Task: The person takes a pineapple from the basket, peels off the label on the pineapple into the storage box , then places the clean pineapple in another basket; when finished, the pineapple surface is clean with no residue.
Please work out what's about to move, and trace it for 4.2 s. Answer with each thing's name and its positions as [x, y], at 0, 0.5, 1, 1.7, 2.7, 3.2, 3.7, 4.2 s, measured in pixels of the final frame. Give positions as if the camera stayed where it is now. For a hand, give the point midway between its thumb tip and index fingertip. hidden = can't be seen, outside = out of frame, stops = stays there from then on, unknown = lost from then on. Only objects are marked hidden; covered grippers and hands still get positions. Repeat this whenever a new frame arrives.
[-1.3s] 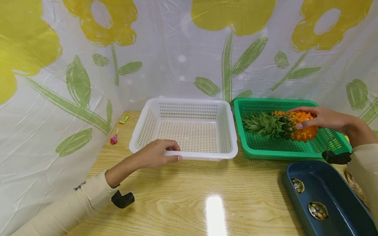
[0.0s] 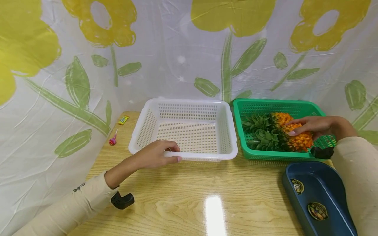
small pineapple with green crown: [286, 138] [285, 139] [284, 140] [282, 139] [282, 139] [279, 140] stops

